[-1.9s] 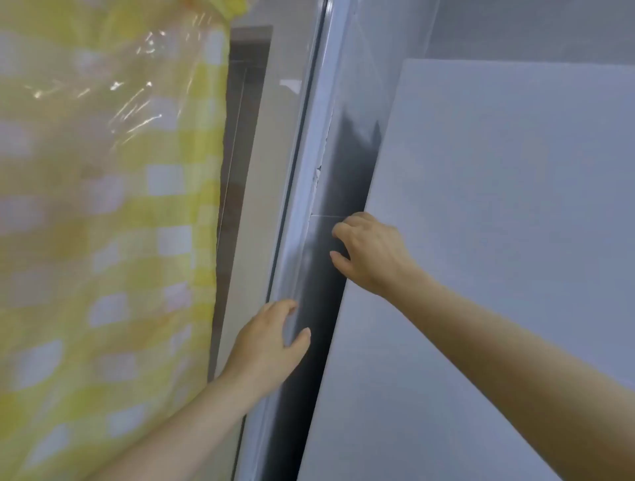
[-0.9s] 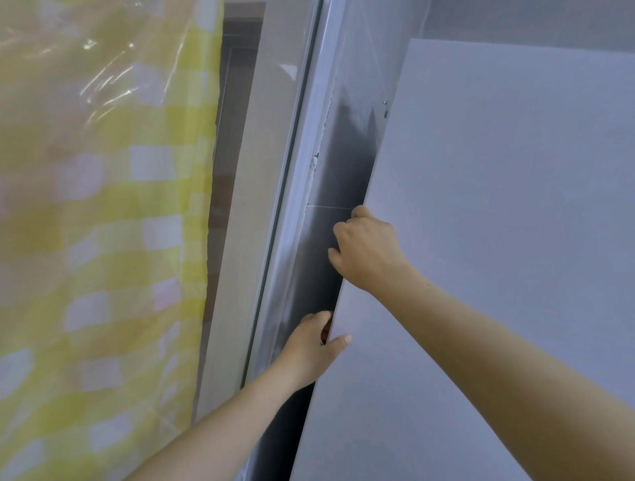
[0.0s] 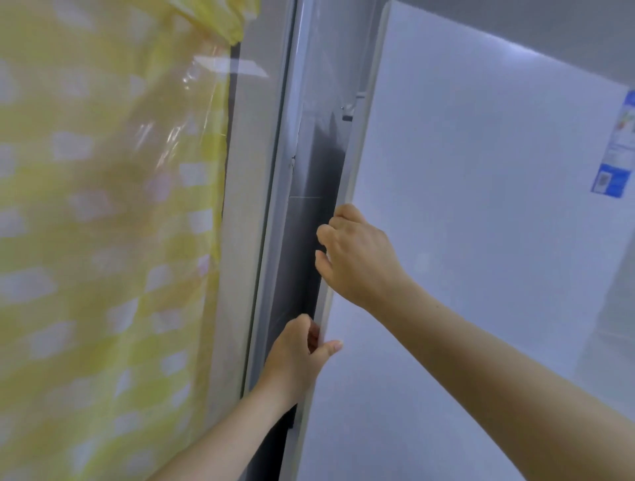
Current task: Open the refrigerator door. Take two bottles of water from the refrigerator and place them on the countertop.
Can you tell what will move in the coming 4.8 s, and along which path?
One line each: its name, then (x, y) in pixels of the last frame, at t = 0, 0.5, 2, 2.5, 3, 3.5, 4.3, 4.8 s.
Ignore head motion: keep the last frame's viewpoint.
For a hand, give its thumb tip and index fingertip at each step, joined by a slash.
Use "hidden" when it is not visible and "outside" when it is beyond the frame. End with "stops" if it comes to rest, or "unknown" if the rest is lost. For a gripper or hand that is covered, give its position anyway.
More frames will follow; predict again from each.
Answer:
white refrigerator door: (466, 258) (615, 344) outside outside outside outside stops
left hand: (339, 334)/(319, 340) (462, 475)/outside outside outside outside outside (442, 398)/(437, 347) (414, 343)/(411, 316)
right hand: (319, 241)/(327, 252) (452, 335)/(467, 354) unknown

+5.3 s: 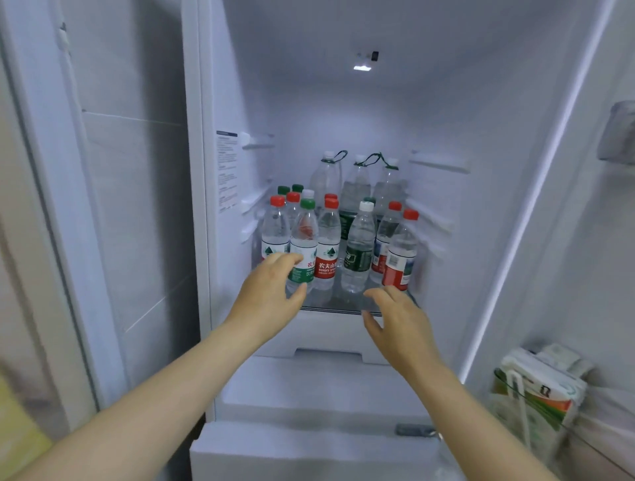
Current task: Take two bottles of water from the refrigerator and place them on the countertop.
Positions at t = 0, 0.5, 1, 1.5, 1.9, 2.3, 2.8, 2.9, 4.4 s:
green-capped water bottle: (304, 248) (304, 248) (304, 248) (304, 248) (304, 248) (314, 245) (320, 254) (319, 256) (528, 374)
white-capped water bottle with dark green label: (359, 248) (359, 248) (359, 248) (359, 248) (359, 248) (359, 247) (371, 257) (374, 259) outside
left hand: (303, 282)/(302, 256) (309, 227)/(308, 204) (316, 201)/(314, 180) (320, 214)/(315, 189) (322, 223)/(303, 188) (327, 234)/(305, 206) (334, 257)/(316, 231) (336, 258)/(318, 232) (624, 369)/(591, 288)
right hand: (365, 316)/(366, 298) (358, 261)/(360, 246) (358, 207)/(361, 196) (350, 216)/(357, 194) (349, 226)/(370, 207) (344, 246)/(370, 225) (353, 257)/(372, 241) (356, 259)/(372, 244) outside

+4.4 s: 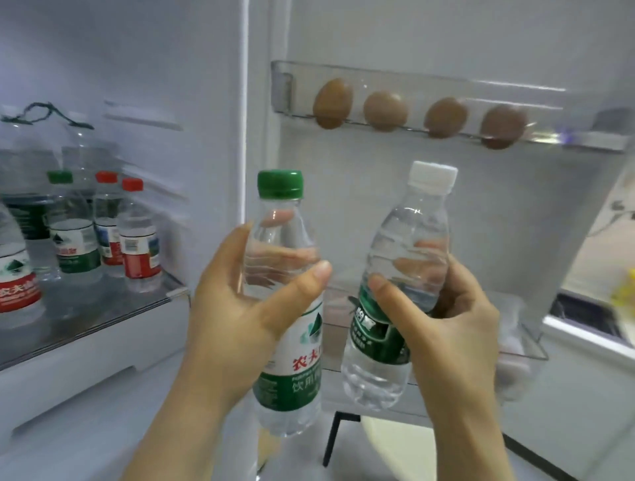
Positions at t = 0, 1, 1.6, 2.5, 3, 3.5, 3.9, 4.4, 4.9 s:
green-capped water bottle: (285, 307) outside hidden hidden hidden hidden hidden hidden hidden
left hand: (332, 274)/(302, 222) outside unknown

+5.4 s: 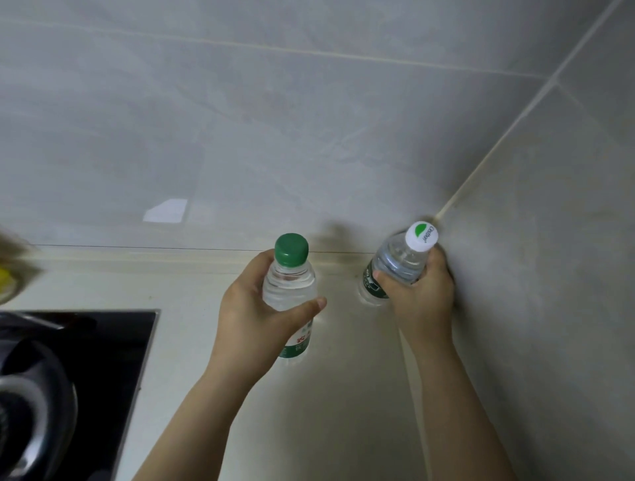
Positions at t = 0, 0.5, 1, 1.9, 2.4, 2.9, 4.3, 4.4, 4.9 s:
green-capped water bottle: (291, 298) (315, 268) (334, 253) (348, 253) (352, 257) (351, 279) (351, 279) hidden hidden
left hand: (321, 304)/(301, 265) (343, 279)/(326, 241) (356, 265)/(343, 226) (367, 264)/(354, 227) (371, 270)/(356, 230) (343, 319)/(311, 268) unknown
right hand: (374, 273)/(407, 242) (377, 270)/(409, 236) (377, 270)/(409, 238) (374, 271)/(409, 237) (406, 321)/(445, 282) (452, 365)/(497, 316) unknown

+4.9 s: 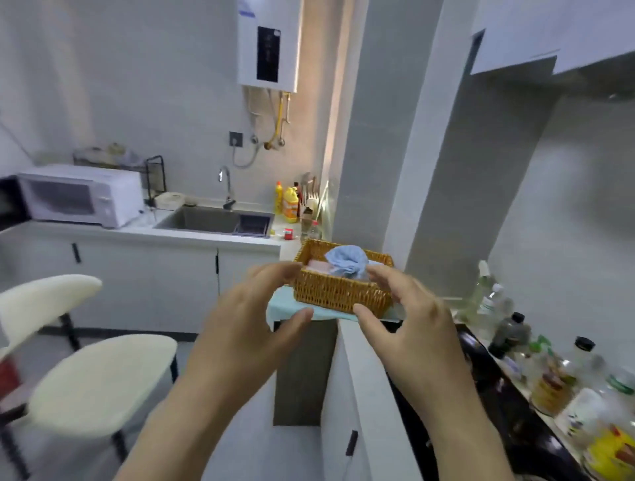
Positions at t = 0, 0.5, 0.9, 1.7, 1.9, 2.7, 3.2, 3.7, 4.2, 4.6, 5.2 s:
left hand: (314, 314)/(311, 268) outside outside unknown
right hand: (355, 310)/(360, 269) (62, 288)/(70, 236) outside unknown

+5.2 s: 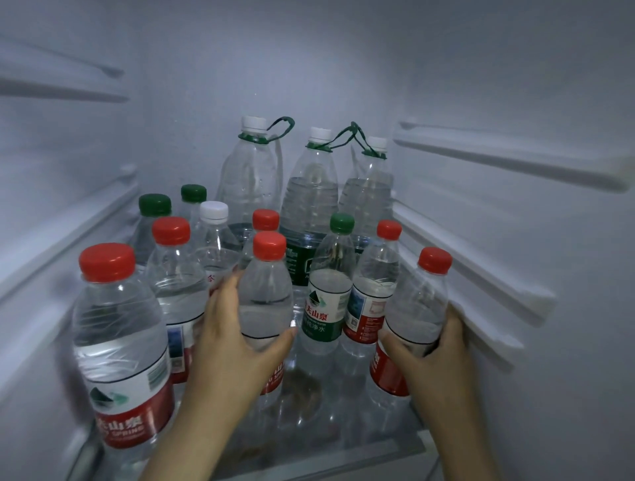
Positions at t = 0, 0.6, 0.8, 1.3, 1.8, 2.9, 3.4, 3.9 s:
red-capped water bottle: (265, 317) (287, 352) (304, 376) outside hidden hidden hidden hidden
red-capped water bottle: (410, 327) (427, 353) (449, 387) outside hidden hidden hidden hidden
left hand: (297, 333)/(253, 268) (330, 373)/(287, 284) (345, 409)/(308, 307) outside/(407, 452) unknown
right hand: (379, 331)/(421, 296) (388, 362)/(429, 318) (401, 403)/(453, 342) outside unknown

